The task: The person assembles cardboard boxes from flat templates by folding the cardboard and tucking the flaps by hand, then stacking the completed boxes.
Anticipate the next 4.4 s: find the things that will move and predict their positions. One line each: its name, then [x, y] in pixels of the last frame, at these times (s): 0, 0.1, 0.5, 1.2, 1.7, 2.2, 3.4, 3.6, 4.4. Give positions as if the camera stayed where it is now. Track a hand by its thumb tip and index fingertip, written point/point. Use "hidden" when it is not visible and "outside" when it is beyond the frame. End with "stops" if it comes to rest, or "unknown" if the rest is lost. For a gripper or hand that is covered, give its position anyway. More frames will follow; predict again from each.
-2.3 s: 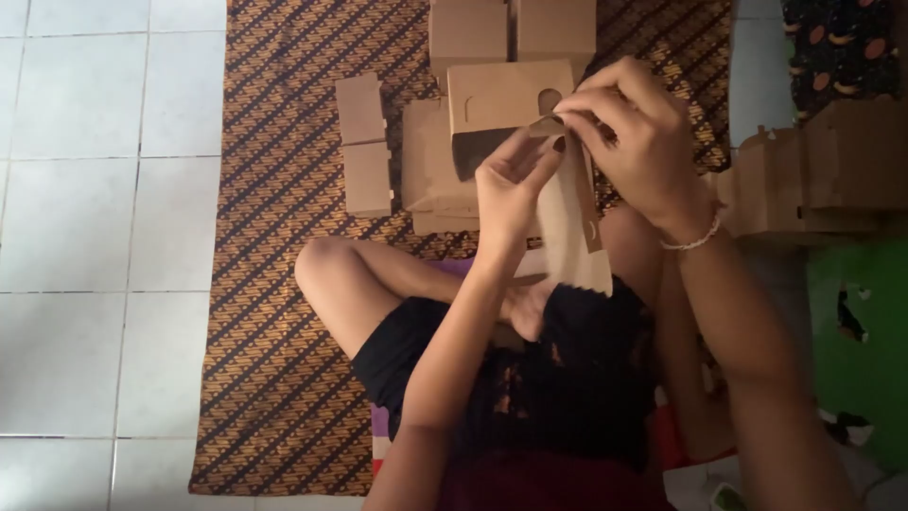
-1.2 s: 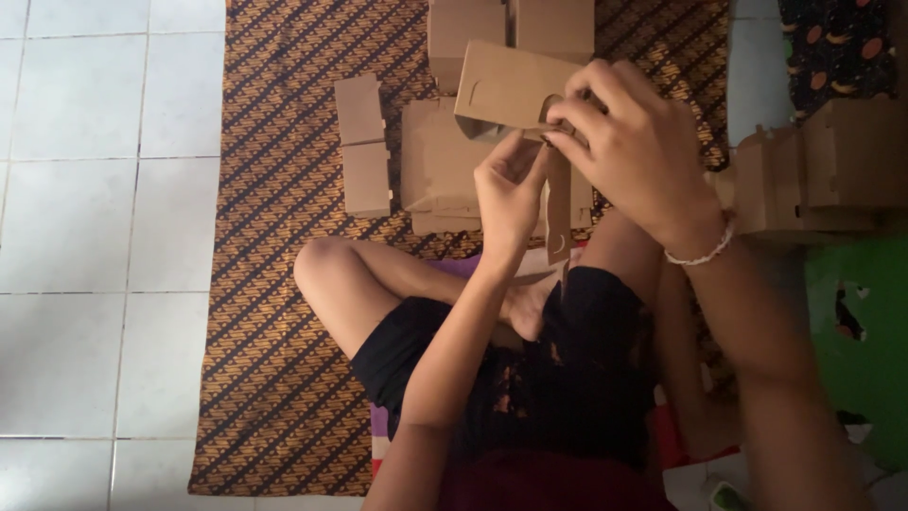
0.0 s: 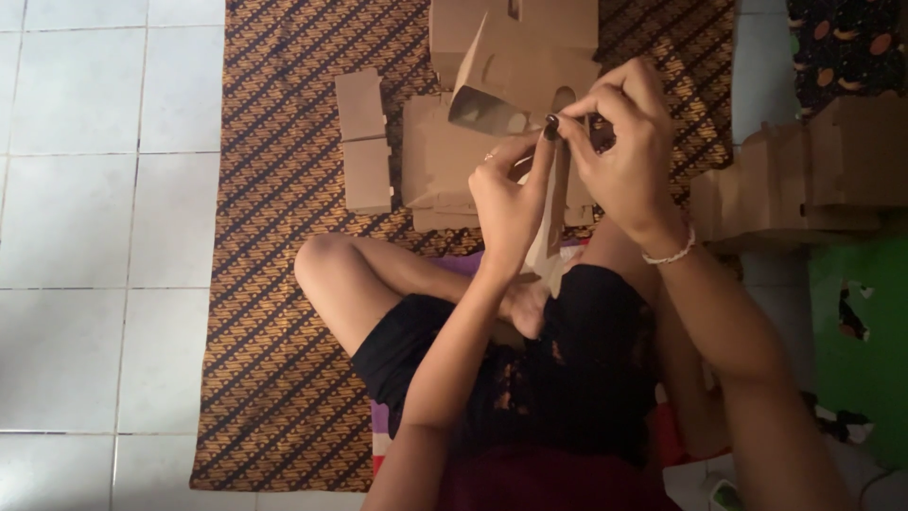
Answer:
brown cardboard box with scalloped lid: [532, 116] [532, 115] [528, 119] [535, 116] [530, 116] [534, 136] [508, 128] [513, 128] [539, 137]
left hand: [549, 142]/[546, 135] [552, 145]/[549, 139] [549, 146]/[543, 136] [538, 141]/[532, 133] [515, 137]/[521, 124] [510, 120]/[534, 119] [511, 98]/[509, 103] [500, 102]/[521, 110] [581, 165]/[543, 193]
right hand: [560, 119]/[574, 119] [562, 119]/[573, 120] [555, 127]/[563, 117] [559, 119]/[565, 121] [557, 126]/[556, 119] [575, 137]/[541, 115] [579, 175]/[591, 170] [580, 174]/[588, 181] [590, 144]/[599, 149]

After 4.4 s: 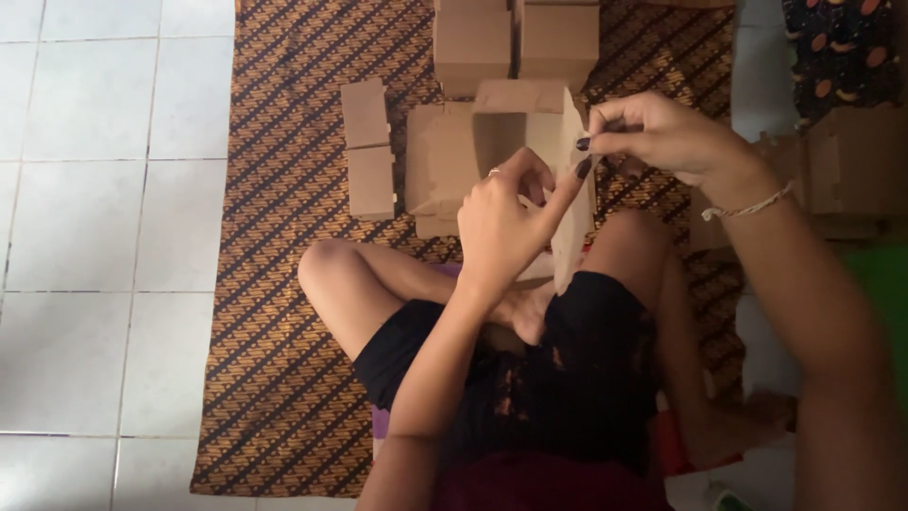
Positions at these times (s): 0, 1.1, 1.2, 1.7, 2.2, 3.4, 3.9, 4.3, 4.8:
brown cardboard box with scalloped lid: [539, 145] [537, 138] [530, 138] [515, 179] [507, 177] [507, 173] stops
left hand: [580, 173]/[543, 200] [587, 189]/[592, 189] [584, 183]/[587, 184] [574, 171]/[575, 163] [566, 158]/[570, 167] [560, 158]/[575, 154] [563, 169]/[577, 167] [558, 169]/[570, 174] [543, 168]/[546, 169]
right hand: [591, 152]/[600, 156] [615, 137]/[608, 132] [614, 141]/[609, 131] [604, 151]/[600, 140] [595, 159]/[596, 151] [596, 151]/[592, 147] [593, 142]/[592, 141] [595, 135]/[597, 145] [610, 140]/[571, 132]

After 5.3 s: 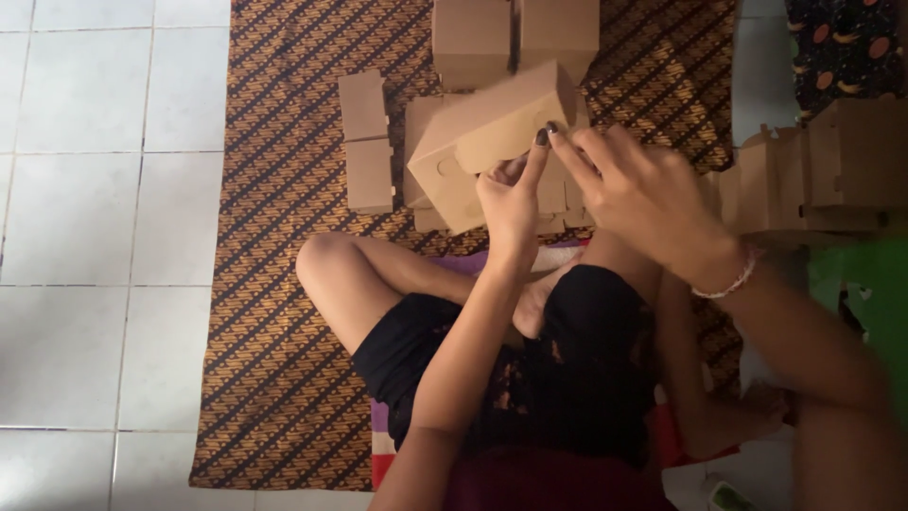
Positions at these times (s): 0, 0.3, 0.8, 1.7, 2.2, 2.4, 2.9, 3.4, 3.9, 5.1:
brown cardboard box with scalloped lid: [499, 148] [505, 158] [525, 152] [561, 160] [562, 165] [573, 168] [569, 173] [567, 164] [558, 151] [546, 149]
left hand: [540, 146]/[546, 155] [530, 149]/[530, 176] [497, 149]/[506, 140] [459, 152]/[468, 143] [432, 146]/[474, 125] [487, 152]/[510, 147] [597, 155]/[579, 152] [553, 137]/[549, 129] [556, 151]/[550, 126] [569, 157]/[566, 126]
right hand: [599, 145]/[559, 124] [610, 145]/[562, 127] [658, 132]/[659, 70] [669, 127]/[682, 85] [670, 129]/[667, 98] [649, 114]/[656, 96] [597, 126]/[596, 125] [603, 116]/[609, 102] [614, 110]/[622, 106] [594, 133]/[603, 131]

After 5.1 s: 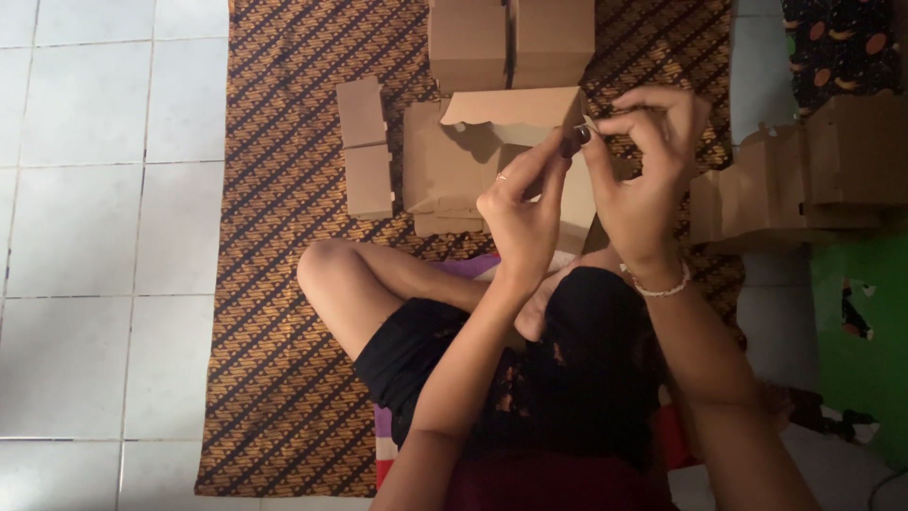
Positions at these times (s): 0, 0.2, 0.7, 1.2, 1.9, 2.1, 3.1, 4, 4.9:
brown cardboard box with scalloped lid: [539, 153] [537, 150] [532, 151] [518, 140] [529, 129] [527, 122] [540, 120] [527, 144] [546, 146]
left hand: [563, 161]/[559, 130] [559, 160]/[550, 132] [555, 159]/[549, 125] [553, 148]/[541, 117] [559, 141]/[553, 118] [552, 149]/[546, 115] [462, 192]/[508, 168] [479, 192]/[509, 164] [558, 213]/[515, 172]
right hand: [586, 137]/[595, 135] [587, 137]/[594, 130] [597, 130]/[603, 128] [549, 157]/[550, 129] [555, 147]/[562, 80] [569, 131]/[600, 66] [616, 141]/[659, 80] [608, 184]/[617, 179] [583, 210]/[615, 131]

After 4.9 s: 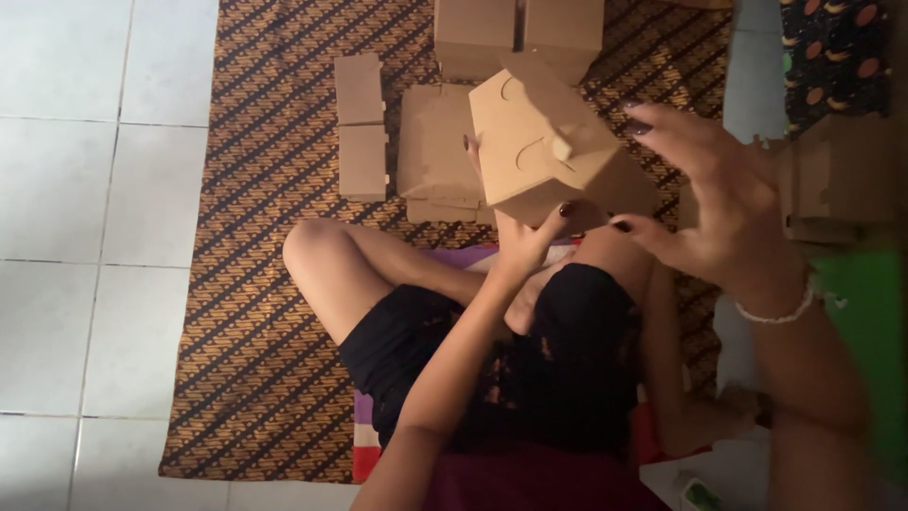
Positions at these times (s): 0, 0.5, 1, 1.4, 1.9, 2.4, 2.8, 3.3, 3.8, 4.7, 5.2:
brown cardboard box with scalloped lid: [556, 142] [555, 149] [553, 149] [555, 146] [556, 145] [544, 139] [539, 132] [530, 123] [559, 144] [504, 139] [495, 136]
left hand: [563, 210]/[521, 165] [568, 203]/[536, 170] [567, 204]/[531, 169] [566, 203]/[529, 167] [567, 203]/[532, 172] [586, 198]/[480, 161] [596, 195]/[485, 150] [560, 228]/[496, 167] [478, 148]/[500, 114] [424, 142]/[455, 118] [403, 154]/[432, 125]
right hand: [605, 208]/[648, 130] [585, 166]/[575, 113] [583, 162]/[577, 131] [591, 152]/[589, 129] [595, 128]/[589, 116] [582, 118]/[583, 119] [568, 137]/[566, 138] [511, 187]/[523, 137] [524, 197]/[517, 138] [554, 189]/[544, 116] [569, 138]/[544, 109]

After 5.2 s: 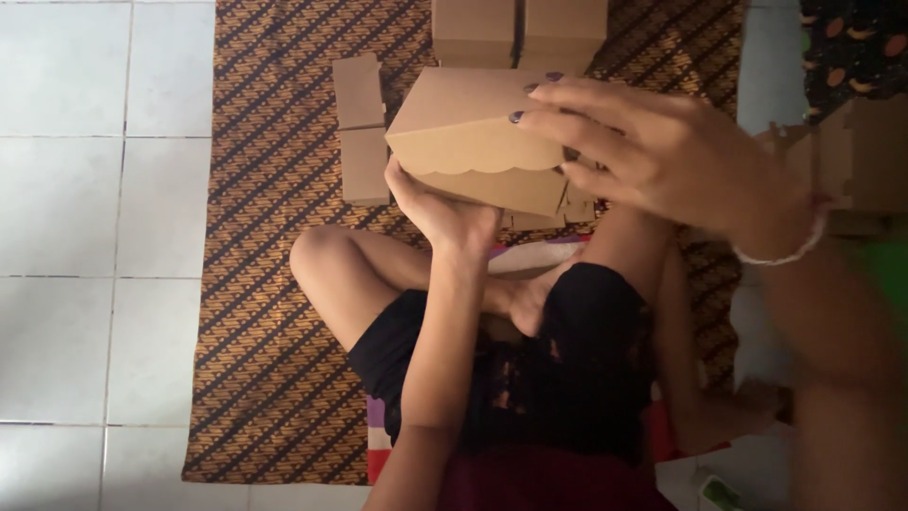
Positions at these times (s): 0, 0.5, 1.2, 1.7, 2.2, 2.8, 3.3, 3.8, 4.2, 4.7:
brown cardboard box with scalloped lid: [490, 139] [504, 144] [516, 148] [531, 155] [530, 153] [532, 158] [536, 148] [528, 86] [531, 98] [529, 109]
left hand: [397, 159]/[425, 127] [411, 166]/[438, 140] [427, 167]/[467, 135] [445, 166]/[486, 137] [442, 165]/[482, 139] [448, 171]/[484, 152] [442, 170]/[475, 145] [438, 143]/[436, 89] [452, 109]/[424, 48] [480, 135]/[441, 65]
right hand: [565, 141]/[537, 114] [641, 152]/[548, 153] [558, 126]/[543, 165] [590, 175]/[617, 129] [584, 251]/[575, 98] [597, 285]/[573, 153] [590, 187]/[612, 182] [547, 167]/[609, 130] [559, 161]/[610, 143] [634, 126]/[623, 52]

